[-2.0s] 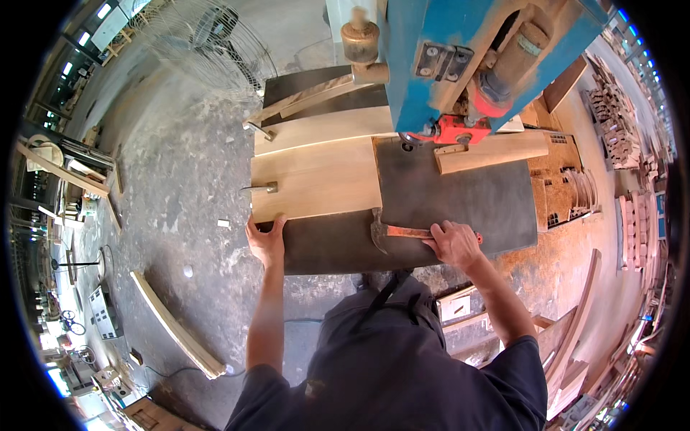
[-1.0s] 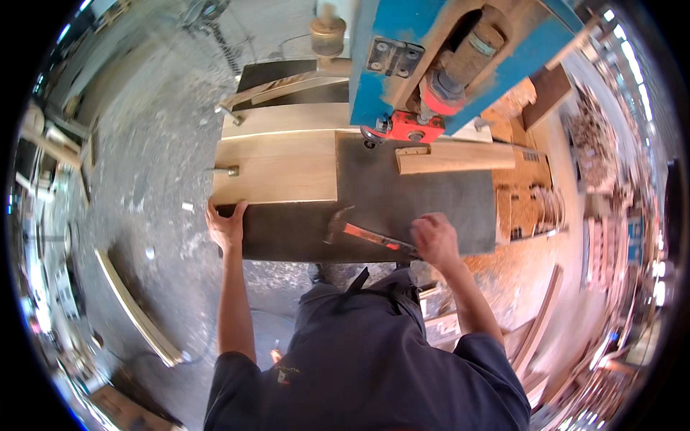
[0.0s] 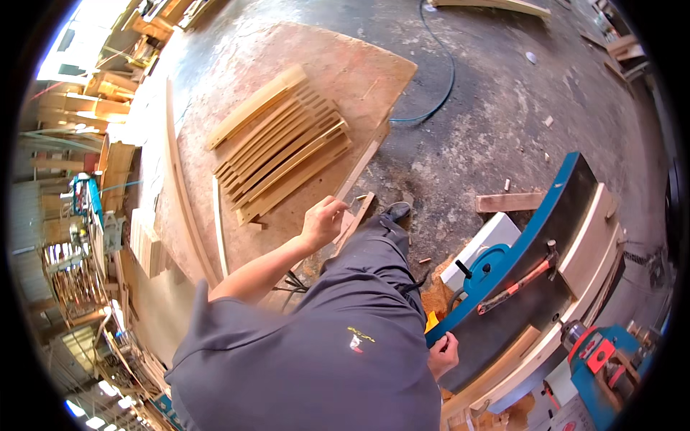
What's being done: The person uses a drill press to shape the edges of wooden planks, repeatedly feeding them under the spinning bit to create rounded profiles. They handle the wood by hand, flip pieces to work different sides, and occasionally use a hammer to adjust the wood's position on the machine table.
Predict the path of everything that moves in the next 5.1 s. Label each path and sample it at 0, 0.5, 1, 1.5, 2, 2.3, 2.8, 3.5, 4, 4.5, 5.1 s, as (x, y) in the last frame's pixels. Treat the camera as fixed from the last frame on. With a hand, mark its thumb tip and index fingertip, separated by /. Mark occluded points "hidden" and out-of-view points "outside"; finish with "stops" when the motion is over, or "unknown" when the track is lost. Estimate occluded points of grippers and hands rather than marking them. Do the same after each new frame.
orange air blow gun with blue hose: (387, 78) (387, 78) (387, 78) (387, 78) (390, 75) (411, 33) (451, 7) (581, 199) (604, 211) (632, 201) (614, 214)
left hand: (340, 210)/(344, 208) (390, 135)/(395, 127) (352, 85)/(339, 47) (342, 95)/(320, 61) (324, 96)/(303, 77) (354, 86)/(339, 62) (444, 33)/(463, 24) (573, 200)/(567, 169) (594, 205)/(600, 203) (624, 199)/(625, 200) (603, 208)/(616, 194)
right hand: (446, 337)/(448, 333) (431, 327)/(434, 326) (460, 136)/(459, 137) (404, 105)/(406, 106) (404, 86)/(401, 91) (433, 48)/(433, 52) (504, 20)/(503, 30) (469, 282)/(470, 287) (454, 284)/(463, 289) (435, 269)/(444, 274) (440, 286)/(447, 291)

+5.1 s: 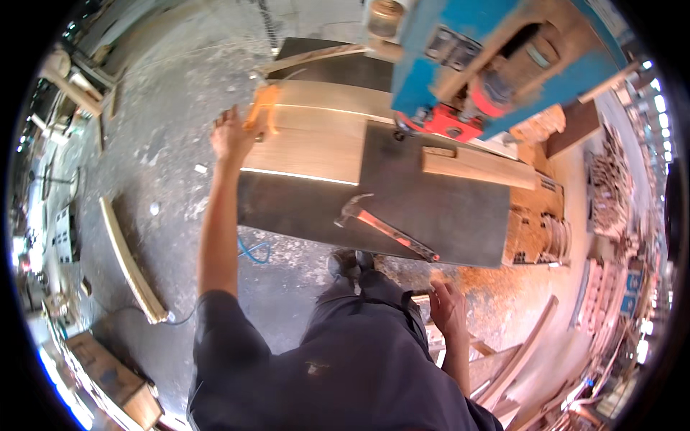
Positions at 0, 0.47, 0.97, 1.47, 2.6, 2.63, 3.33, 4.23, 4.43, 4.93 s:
long wooden plank with notched end: (481, 167) (481, 167) (459, 182) (445, 173) (440, 159) (440, 159) (439, 152) (439, 149) stops
left hand: (264, 121)/(237, 105) (383, 225)/(383, 216) (365, 208)/(362, 192) (372, 172)/(372, 149) (367, 157)/(372, 137) (367, 157)/(372, 137) (369, 151)/(373, 132) (370, 147)/(376, 129) stops
right hand: (435, 292)/(437, 284) (500, 204)/(505, 184) (459, 196)/(463, 175) (439, 187)/(448, 162) unknown

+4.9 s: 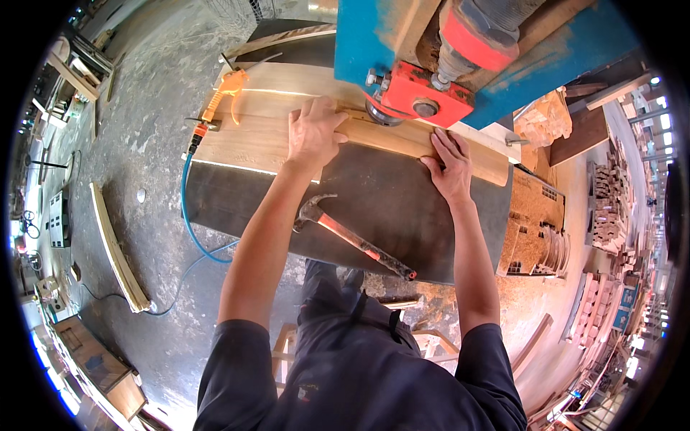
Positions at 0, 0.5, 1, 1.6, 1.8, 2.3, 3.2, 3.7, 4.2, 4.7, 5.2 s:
long wooden plank with notched end: (420, 141) (423, 144) (424, 145) (440, 150) (460, 167) (472, 225) (121, 316) (122, 348) (111, 389) (114, 413) (120, 413)
left hand: (342, 138)/(346, 116) (341, 137)/(341, 115) (340, 138)/(339, 115) (326, 144)/(315, 121) (329, 222)/(327, 214) (362, 304)/(362, 284) (103, 334)/(105, 333) (118, 362)/(120, 357) (112, 397)/(114, 397) (114, 417)/(116, 420) (120, 420)/(124, 421)
right hand: (425, 157)/(434, 136) (426, 158)/(434, 136) (424, 157)/(433, 136) (444, 164)/(452, 144) (463, 183)/(472, 163) (492, 270)/(490, 245) (151, 301)/(141, 287) (128, 323)/(121, 318) (101, 355)/(103, 356) (93, 341)/(94, 341) (84, 360)/(85, 361)

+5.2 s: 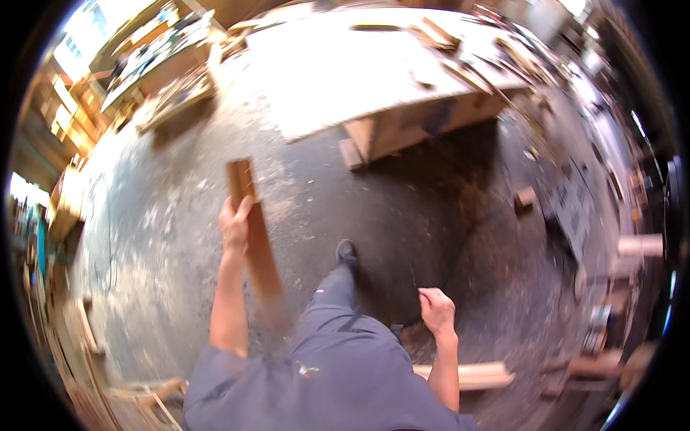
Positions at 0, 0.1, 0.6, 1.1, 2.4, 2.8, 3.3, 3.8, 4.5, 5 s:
long wooden plank with notched end: (256, 237) (273, 200) (316, 95) (346, 69) (346, 63) (350, 71) (338, 72) (323, 93) (334, 81) (344, 81)
short wide wooden plank with groove and tenons: hidden hidden (429, 20) (427, 25) (387, 33) (392, 51) (396, 39) (367, 69) (363, 60) (371, 59)
left hand: (246, 197)/(243, 193) (261, 150)/(258, 147) (316, 66)/(307, 71) (339, 58)/(328, 63) (347, 43)/(341, 46) (352, 50)/(348, 54) (331, 54)/(324, 57) (309, 77)/(301, 81) (327, 65)/(318, 72) (339, 62)/(332, 66)
right hand: (423, 295)/(421, 290) (435, 271)/(433, 266) (449, 105)/(450, 100) (428, 55)/(436, 44) (412, 43)/(399, 36) (416, 54)/(402, 48) (405, 45)/(401, 49) (357, 77)/(355, 82) (379, 61)/(360, 49) (389, 59)/(369, 50)

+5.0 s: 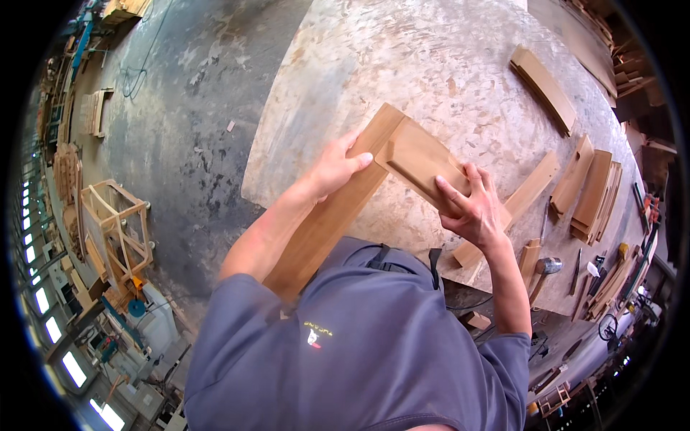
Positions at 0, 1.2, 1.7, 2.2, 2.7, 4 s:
long wooden plank with notched end: (334, 205) (317, 244) (312, 241) (303, 250) (363, 288) (303, 265)
short wide wooden plank with groove and tenons: (442, 175) (418, 224) (416, 223) (419, 248) (444, 300) (402, 257)
left hand: (372, 156)/(373, 135) (351, 211)/(356, 182) (356, 209)/(357, 179) (307, 261)/(302, 220) (347, 279)/(347, 244) (352, 235)/(360, 202)
right hand: (450, 211)/(438, 179) (424, 260)/(415, 231) (422, 263)/(412, 233) (408, 265)/(414, 260) (417, 286)/(421, 276) (388, 218)/(380, 189)

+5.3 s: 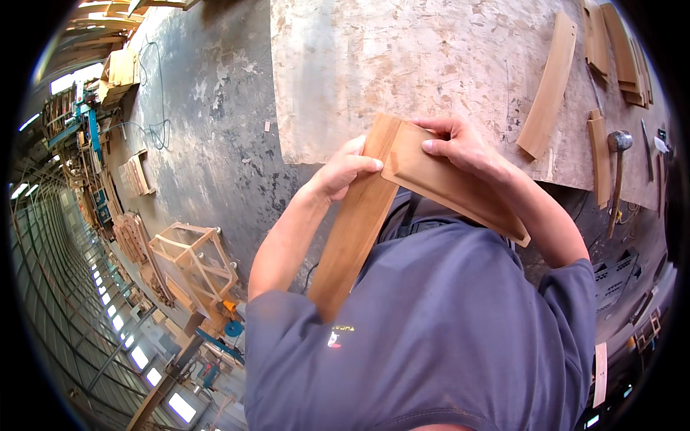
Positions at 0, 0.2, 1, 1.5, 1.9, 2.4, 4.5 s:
long wooden plank with notched end: (356, 219) (368, 223) (374, 187) (367, 88) (354, 74) (353, 77) (194, 324)
short wide wooden plank with groove and tenons: (456, 183) (469, 187) (478, 150) (449, 25) (465, 4) (465, 4) hidden
left hand: (387, 156)/(395, 141) (400, 151)/(405, 143) (398, 140)/(391, 112) (374, 34)/(370, 25) (344, 41)/(323, 29) (347, 214)/(342, 209) (288, 315)/(288, 314)
right hand: (427, 145)/(407, 126) (439, 149)/(418, 128) (426, 115)/(406, 91) (436, 43)/(402, 13) (454, 24)/outside (424, 157)/(417, 152) (197, 312)/(188, 316)

